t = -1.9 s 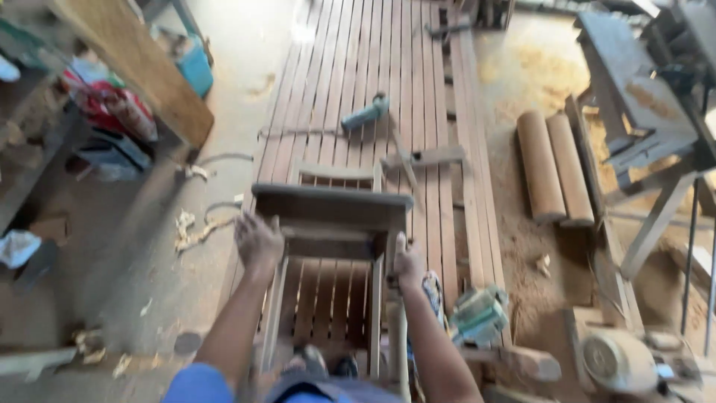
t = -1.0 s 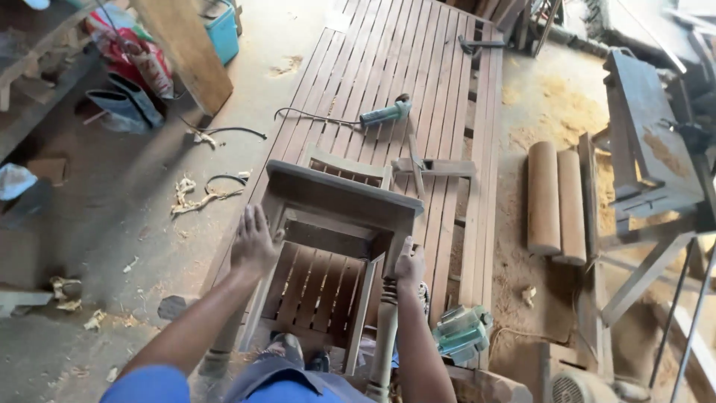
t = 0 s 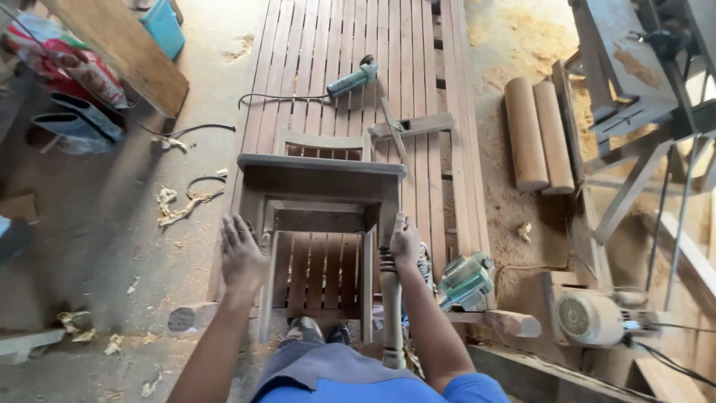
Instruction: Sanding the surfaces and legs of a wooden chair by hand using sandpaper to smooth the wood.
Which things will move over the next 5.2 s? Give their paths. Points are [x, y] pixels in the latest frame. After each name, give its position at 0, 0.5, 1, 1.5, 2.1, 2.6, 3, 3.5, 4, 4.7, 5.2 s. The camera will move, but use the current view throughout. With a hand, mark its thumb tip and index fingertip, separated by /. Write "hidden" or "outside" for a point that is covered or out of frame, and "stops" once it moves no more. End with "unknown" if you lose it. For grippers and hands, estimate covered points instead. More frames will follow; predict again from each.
folded brown sandpaper: hidden hidden hidden hidden hidden hidden hidden hidden [317, 256] [268, 292] [242, 306]
left hand: [270, 231]/[236, 212] [286, 218]/[251, 192] [281, 232]/[248, 208] [275, 219]/[238, 200] [277, 202]/[238, 185] [286, 212]/[234, 194] [291, 209]/[241, 184] [265, 223]/[250, 197] [309, 275]/[292, 243] [265, 339]/[239, 326] [260, 352]/[247, 335]
right hand: [402, 210]/[399, 221] [404, 209]/[402, 221] [402, 210]/[400, 222] [402, 210]/[399, 219] [401, 212]/[400, 222] [406, 214]/[406, 222] [409, 215]/[407, 223] [392, 225]/[397, 214] [315, 264]/[317, 256] [265, 288]/[273, 283] [232, 300]/[251, 293]

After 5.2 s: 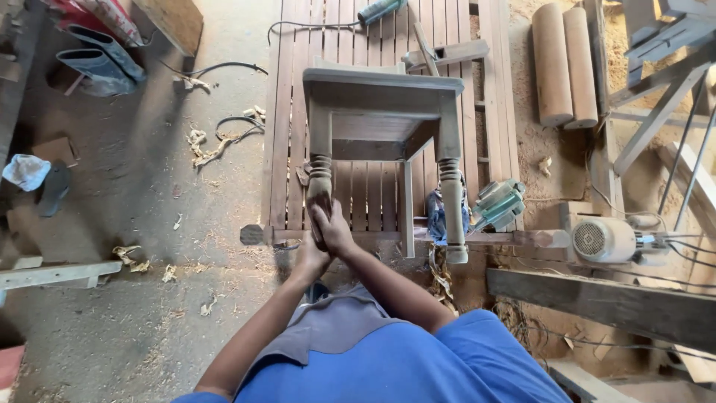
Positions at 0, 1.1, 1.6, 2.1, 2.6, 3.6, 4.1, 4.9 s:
folded brown sandpaper: [319, 213] [317, 193] [319, 224] [322, 205] [323, 206] [344, 196] [322, 189] [409, 179]
left hand: [338, 251]/[322, 240] [333, 259]/[330, 258] [332, 258]/[328, 254] [334, 255]/[330, 252] [340, 258]/[332, 252] [341, 242]/[336, 241] [339, 251]/[329, 245] [336, 218]/[332, 219]
right hand: [312, 205]/[323, 203] [307, 194]/[326, 181] [319, 204]/[322, 193] [318, 196]/[320, 191] [324, 194]/[321, 190] [336, 202]/[343, 198] [321, 199]/[329, 185] [402, 186]/[410, 188]

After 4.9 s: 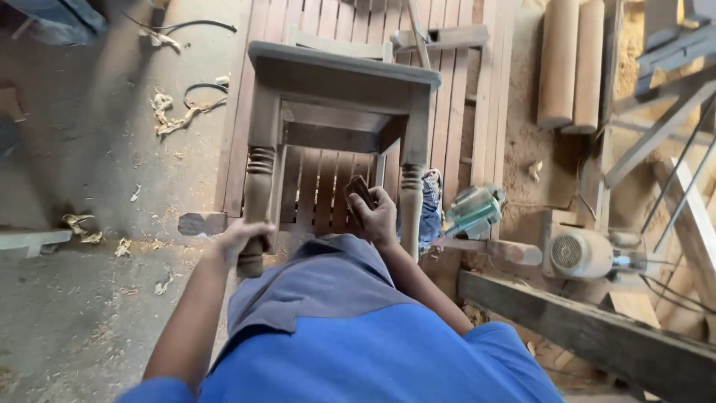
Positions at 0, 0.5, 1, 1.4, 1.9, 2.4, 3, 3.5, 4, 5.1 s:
wooden chair: [336, 132] [332, 137] [339, 137] [325, 140] [326, 146] [333, 137] [325, 138] [327, 147] [331, 144] [330, 141]
folded brown sandpaper: [358, 191] [252, 150] [261, 178] [255, 174] [248, 206] [258, 197] [262, 215] [266, 229] hidden [244, 195]
left hand: [272, 228]/[268, 228] [272, 250]/[267, 251] [279, 248]/[271, 240] [276, 269]/[262, 259] [243, 253]/[226, 224] [273, 191]/[236, 174] [287, 218]/[240, 188] [269, 236]/[270, 239] [276, 252]/[264, 238] [264, 201]/[238, 181]
right hand: [349, 200]/[359, 202] [243, 158]/[280, 147] [235, 181]/[269, 172] [228, 184]/[258, 173] [230, 202]/[281, 172] [304, 181]/[300, 180] [409, 195]/[419, 184] [405, 215]/[430, 200] [397, 215]/[419, 198] [392, 204]/[422, 189]

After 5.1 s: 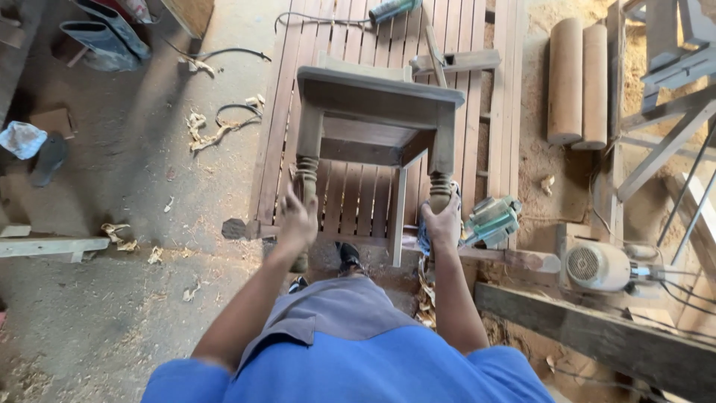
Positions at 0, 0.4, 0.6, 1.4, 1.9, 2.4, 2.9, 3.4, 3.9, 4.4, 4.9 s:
folded brown sandpaper: [296, 190] [298, 211] [298, 207] [299, 189] [300, 178] [300, 180] [299, 179] [298, 184] [308, 201] [316, 217] [312, 217]
left hand: [315, 195]/[290, 178] [322, 230]/[288, 200] [325, 217]/[290, 185] [321, 205]/[291, 169] [304, 204]/[289, 174] [301, 210]/[287, 176] [313, 219]/[286, 176] [313, 222]/[286, 181] [320, 215]/[288, 182] [302, 222]/[321, 219] [310, 226]/[316, 226]

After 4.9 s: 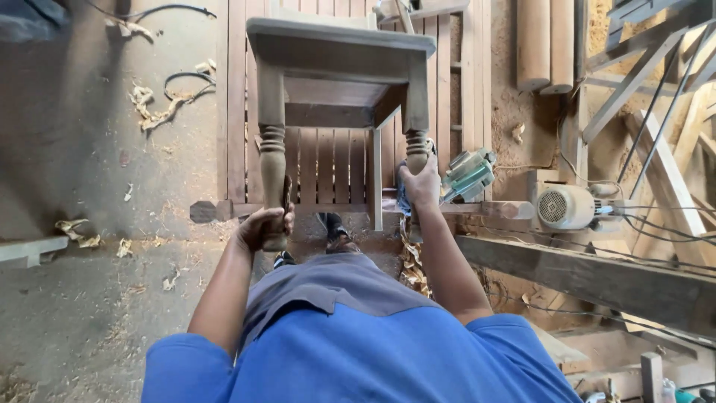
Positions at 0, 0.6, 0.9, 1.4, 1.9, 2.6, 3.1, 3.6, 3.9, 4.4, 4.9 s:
wooden chair: [337, 107] [336, 111] [340, 116] [367, 110] stops
folded brown sandpaper: [286, 196] [286, 199] [273, 198] [275, 143] [278, 86] [272, 105] [248, 98] [259, 114] [261, 119] [264, 122] [273, 133]
left hand: [285, 206]/[292, 205] [292, 215]/[290, 222] [277, 219]/[272, 222] [284, 159]/[271, 159] [301, 126]/[263, 81] [284, 129]/[264, 101] [242, 111]/[237, 95] [259, 122]/[251, 115] [263, 123]/[254, 122] [268, 128]/[259, 123] [259, 130]/[259, 129]
right hand: [401, 162]/[426, 151] [400, 175]/[415, 167] [391, 191]/[407, 182] [398, 183]/[414, 184] [388, 181]/[407, 180] [390, 178]/[409, 177] [391, 177]/[410, 177] [391, 183]/[422, 164] [386, 182]/[399, 165] [343, 169]/[345, 151] [253, 133]/[263, 142]

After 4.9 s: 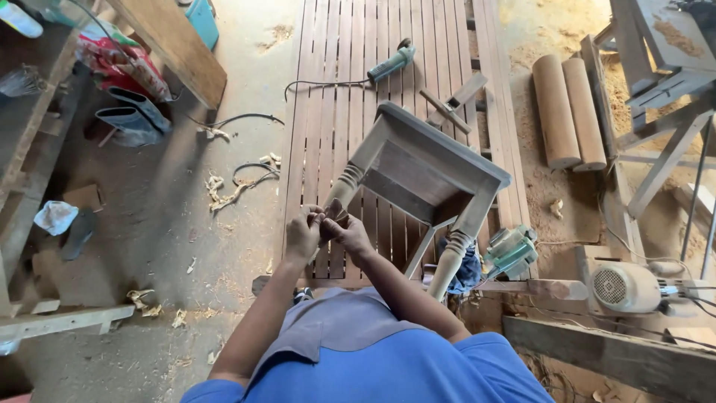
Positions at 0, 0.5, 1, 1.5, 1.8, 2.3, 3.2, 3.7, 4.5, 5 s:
folded brown sandpaper: [333, 214] [330, 215] [338, 204] [324, 214] [322, 204] [323, 216] hidden hidden [341, 213] hidden
left hand: [322, 211]/[321, 210] [326, 212]/[323, 211] [331, 210]/[333, 211] [311, 213]/[308, 207] [322, 218]/[316, 214] [317, 214]/[325, 208] [342, 218]/[320, 202] [336, 211]/[331, 184] [341, 220]/[333, 213] [350, 221]/[335, 217]
right hand: [319, 215]/[326, 221] [336, 210]/[331, 212] [332, 206]/[344, 197] [330, 211]/[342, 194] [331, 214]/[337, 203] [324, 222]/[326, 202] [440, 228]/[438, 221] stops

